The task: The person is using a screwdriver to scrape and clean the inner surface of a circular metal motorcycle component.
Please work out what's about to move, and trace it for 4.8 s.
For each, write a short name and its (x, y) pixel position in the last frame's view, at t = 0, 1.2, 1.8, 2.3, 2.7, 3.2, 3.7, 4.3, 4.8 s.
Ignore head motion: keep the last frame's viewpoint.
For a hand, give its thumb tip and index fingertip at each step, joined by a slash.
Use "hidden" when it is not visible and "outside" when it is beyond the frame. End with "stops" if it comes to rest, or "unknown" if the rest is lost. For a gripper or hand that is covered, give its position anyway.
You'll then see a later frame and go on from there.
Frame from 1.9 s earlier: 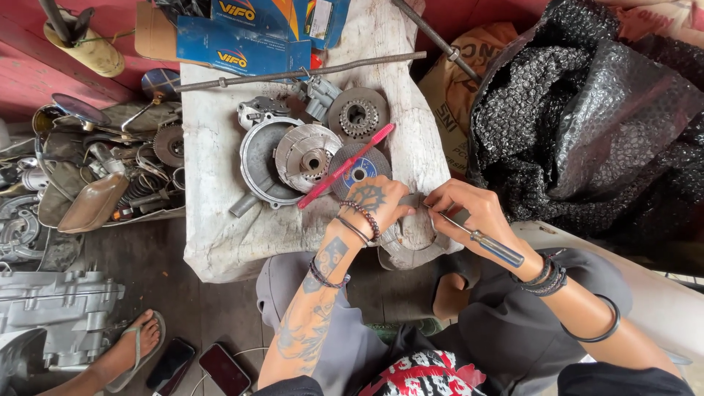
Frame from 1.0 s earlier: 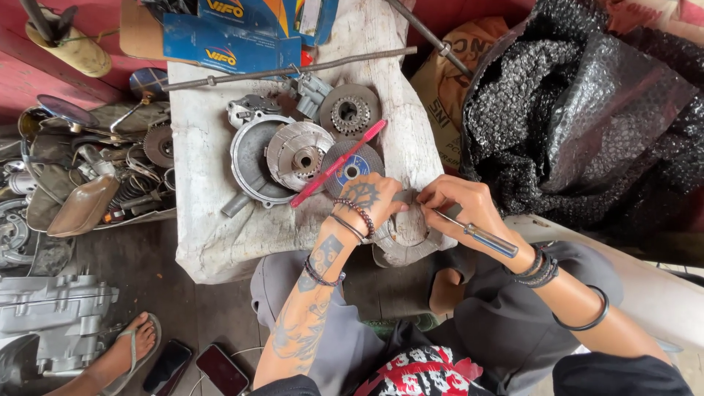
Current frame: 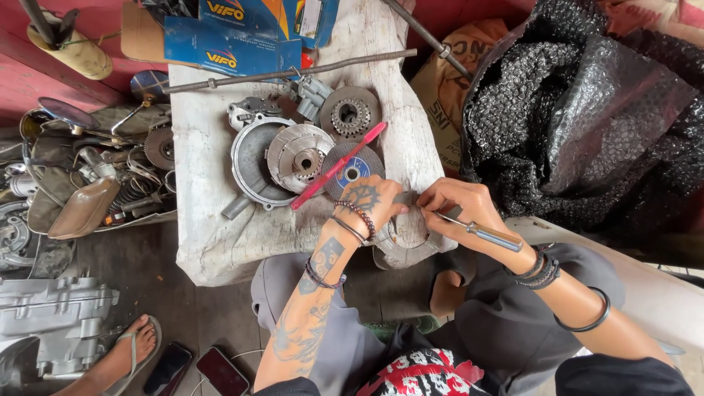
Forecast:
screwdriver with clear blue handle: (471, 228) (474, 223) (472, 209) (474, 209) (468, 176) (471, 185) (467, 187) (467, 185) (461, 181)
left hand: (402, 208)/(396, 193) (403, 208)/(394, 198) (403, 204)/(392, 199) (404, 205)/(388, 206) (404, 204)/(387, 206) (406, 204)/(388, 206) (404, 203)/(386, 206) (402, 202)/(388, 202) (401, 201)/(388, 199)
right hand: (428, 212)/(432, 213) (426, 204)/(433, 204) (426, 197)/(429, 191) (432, 195)/(425, 187) (428, 187)/(421, 192) (429, 186)/(420, 191) (426, 187)/(418, 191) stops

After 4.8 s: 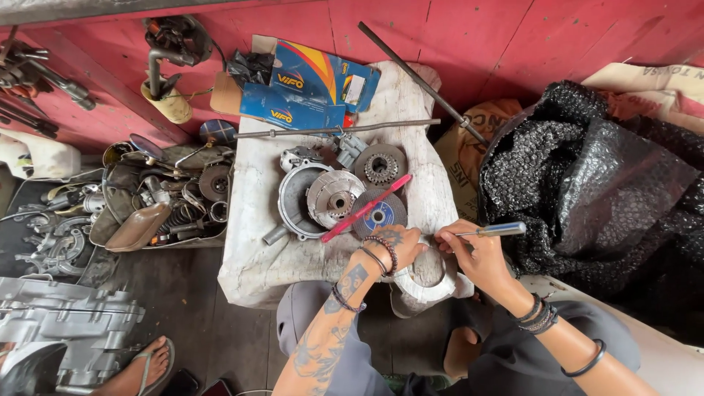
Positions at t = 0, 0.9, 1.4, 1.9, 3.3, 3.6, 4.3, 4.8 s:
screwdriver with clear blue handle: (479, 232) (476, 233) (475, 237) (474, 242) (479, 235) (478, 234) (481, 231) (555, 192)
flat grey metal ring (clutch plate): (425, 268) (424, 270) (424, 273) (423, 275) (425, 274) (424, 273) (425, 273) (442, 222)
left hand: (422, 247)/(410, 244) (422, 249)/(409, 248) (421, 250)/(408, 247) (419, 250)/(408, 248) (423, 250)/(410, 248) (422, 250)/(410, 248) (423, 250)/(410, 247) (435, 213)/(429, 208)
right hand: (445, 231)/(436, 237) (442, 235)/(434, 241) (440, 239)/(434, 244) (440, 242)/(433, 246) (442, 237)/(437, 244) (442, 238)/(437, 244) (445, 232)/(438, 238) (512, 182)/(493, 186)

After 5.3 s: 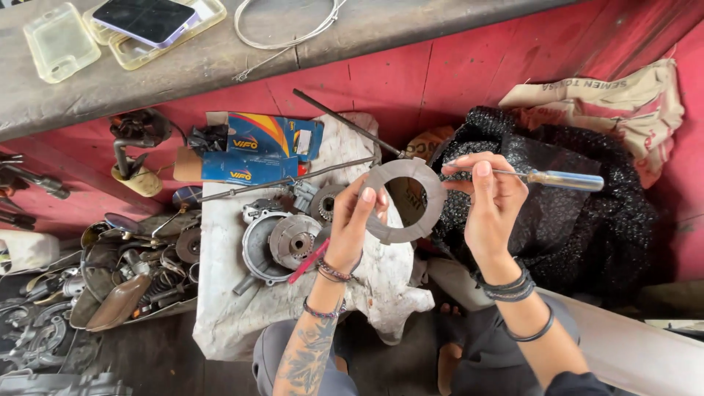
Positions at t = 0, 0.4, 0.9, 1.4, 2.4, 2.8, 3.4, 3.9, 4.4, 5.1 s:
screwdriver with clear blue handle: (531, 177) (521, 208) (481, 245) (474, 242) (473, 239) (472, 241) (472, 242) (471, 250) (469, 249) (474, 246)
flat grey metal ring (clutch plate): (403, 201) (419, 219) (390, 243) (385, 240) (382, 245) (381, 245) (382, 248) stops
left hand: (368, 186)/(383, 205) (392, 207)/(420, 185) (387, 256)/(391, 186) (399, 254)/(389, 191) (380, 250)/(395, 199) (374, 250)/(394, 199) (378, 259)/(394, 204) (373, 266)/(393, 207) stops
right hand: (482, 162)/(456, 166) (465, 179)/(444, 185) (417, 210)/(411, 206) (412, 208)/(406, 208) (416, 219)/(402, 216) (417, 220)/(401, 219) (417, 219)/(403, 218) (427, 229)/(406, 220) (419, 225)/(402, 220) (418, 227)/(403, 227)

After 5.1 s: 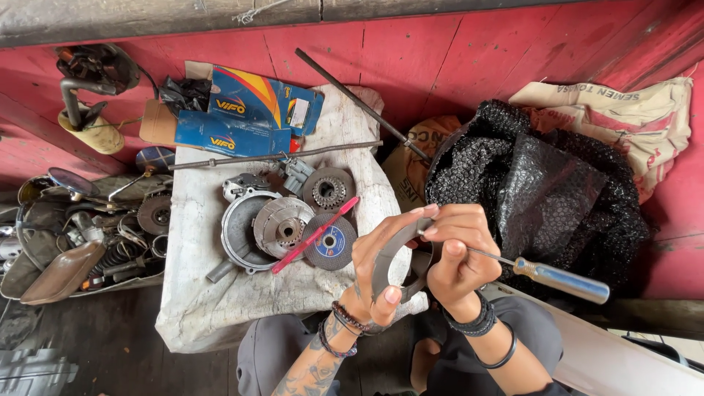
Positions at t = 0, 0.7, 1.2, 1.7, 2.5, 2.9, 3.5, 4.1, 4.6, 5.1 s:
right hand: (454, 237)/(428, 230) (443, 234)/(425, 238) (441, 234)/(424, 232) (436, 235)/(420, 234) (436, 237)/(420, 236) (439, 236)/(422, 236) (439, 234)/(420, 234) (437, 234)/(419, 233) stops

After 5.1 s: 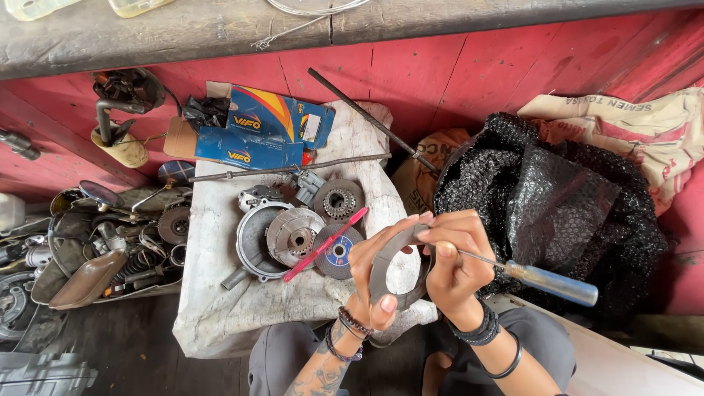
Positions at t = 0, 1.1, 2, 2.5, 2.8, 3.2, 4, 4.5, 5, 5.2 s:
screwdriver with clear blue handle: (510, 268) (515, 268) (515, 266) (514, 266) (510, 266) (507, 264) (510, 260) (507, 259) (508, 259) (517, 252)

